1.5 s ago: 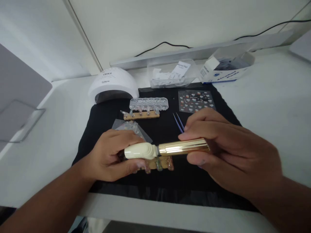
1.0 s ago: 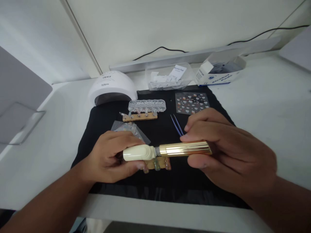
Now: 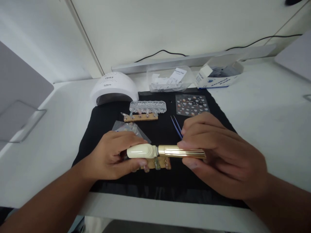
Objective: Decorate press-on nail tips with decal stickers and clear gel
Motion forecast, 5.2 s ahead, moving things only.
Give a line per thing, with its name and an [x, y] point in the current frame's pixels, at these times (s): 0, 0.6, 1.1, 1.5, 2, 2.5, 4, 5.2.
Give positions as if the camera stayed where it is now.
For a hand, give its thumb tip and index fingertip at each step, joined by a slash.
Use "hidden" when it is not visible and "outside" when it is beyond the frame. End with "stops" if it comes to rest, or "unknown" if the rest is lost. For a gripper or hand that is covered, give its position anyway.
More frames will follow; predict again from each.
cream gel polish bottle: [142, 151] [142, 174] [127, 177] [131, 171] [142, 160] [142, 156] [131, 138] [132, 139]
gold brush cap: [181, 152] hidden hidden hidden [188, 156] [223, 130] [185, 144] [187, 139]
left hand: [151, 163]/[151, 151] [151, 178]/[152, 155] [136, 186]/[143, 158] [141, 185]/[146, 159] [151, 176]/[149, 162] [149, 168]/[149, 161] [137, 146]/[139, 140] [138, 147]/[140, 140]

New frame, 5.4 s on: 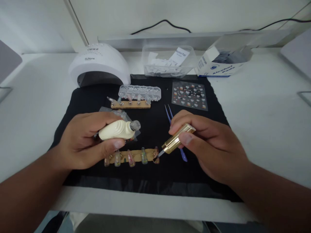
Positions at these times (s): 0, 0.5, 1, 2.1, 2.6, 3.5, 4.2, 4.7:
cream gel polish bottle: [118, 130] [120, 136] [120, 138] [120, 138] [122, 140] [132, 146] [137, 193] hidden
gold brush cap: [178, 138] [183, 135] [183, 132] [183, 132] [189, 126] [214, 124] hidden hidden
left hand: [126, 138]/[127, 131] [128, 145]/[130, 138] [130, 148]/[135, 141] [131, 148]/[129, 137] [133, 148]/[132, 137] [137, 156]/[136, 151] [149, 212]/[150, 187] unknown
right hand: [176, 128]/[171, 136] [180, 125]/[173, 132] [178, 123]/[173, 131] [177, 123]/[174, 130] [189, 117]/[181, 123] [232, 117]/[204, 117] unknown

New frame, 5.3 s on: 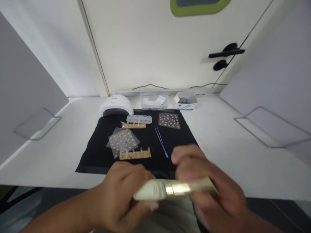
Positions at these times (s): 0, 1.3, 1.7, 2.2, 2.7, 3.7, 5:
cream gel polish bottle: [150, 191] [131, 140] [126, 135] [125, 135] [126, 136] stops
gold brush cap: [190, 188] [168, 124] [159, 136] [159, 134] [159, 133] [158, 136] [160, 133]
left hand: [157, 205]/[155, 190] [133, 144]/[135, 141] [128, 138]/[130, 136] stops
right hand: [188, 197]/[176, 175] [171, 118]/[165, 123] [157, 131]/[155, 136] [156, 129]/[156, 135] [155, 128]/[157, 134] [155, 131]/[156, 136] [157, 129]/[157, 133]

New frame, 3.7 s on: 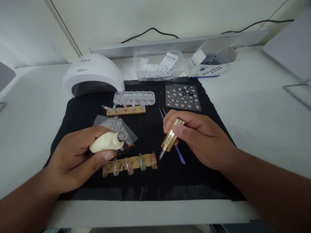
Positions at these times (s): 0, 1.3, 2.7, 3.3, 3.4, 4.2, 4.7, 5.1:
cream gel polish bottle: [107, 142] [107, 143] [107, 142] [109, 142] [109, 143] [116, 152] [117, 153] [109, 197]
gold brush cap: [172, 135] [176, 127] [177, 140] [181, 137] [183, 136] [186, 134] [184, 139] hidden
left hand: [113, 148]/[117, 141] [113, 149]/[116, 141] [112, 148]/[115, 141] [112, 148]/[117, 142] [112, 148]/[118, 143] [120, 159]/[123, 153] [122, 160]/[124, 153] [118, 218]/[123, 195]
right hand: [166, 124]/[167, 134] [169, 119]/[168, 128] [171, 129]/[170, 140] [183, 131]/[172, 135] [188, 133]/[173, 133] [197, 131]/[174, 127] [192, 136]/[172, 128] unknown

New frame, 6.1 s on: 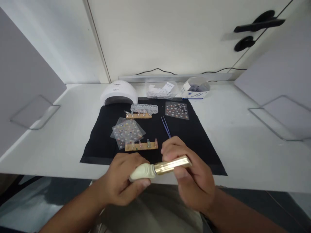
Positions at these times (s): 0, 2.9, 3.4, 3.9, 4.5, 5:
cream gel polish bottle: [142, 172] [109, 156] hidden hidden [103, 137] [122, 116]
gold brush cap: [173, 165] [159, 126] [160, 124] [165, 120] [178, 113] [142, 88]
left hand: [149, 197]/[151, 180] [102, 170]/[102, 162] unknown
right hand: [184, 191]/[170, 184] [157, 124]/[157, 129] [157, 123]/[158, 128] [163, 116]/[162, 122] [177, 108]/[171, 111] [137, 83]/[137, 89]

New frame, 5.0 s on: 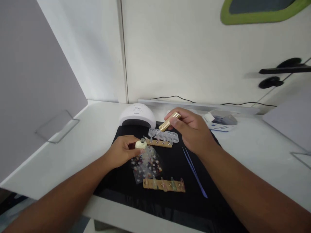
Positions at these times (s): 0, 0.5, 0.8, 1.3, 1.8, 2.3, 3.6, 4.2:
cream gel polish bottle: [141, 144] [144, 149] [143, 150] [143, 150] [128, 140] [110, 130] [113, 134] [113, 134]
gold brush cap: [170, 122] [155, 130] [154, 130] [147, 136] [127, 130] [109, 124] stops
left hand: [143, 150]/[140, 151] [146, 154]/[142, 156] [145, 155]/[141, 156] [144, 154]/[141, 155] [132, 144]/[131, 141] [113, 134]/[111, 130] [138, 190]/[139, 176] [141, 190]/[143, 187]
right hand: [167, 118]/[165, 123] [156, 126]/[154, 131] [154, 128]/[153, 133] [144, 140]/[145, 142] [170, 124]/[165, 119] [195, 158]/[189, 153] [195, 165]/[187, 162] [193, 163]/[188, 161]

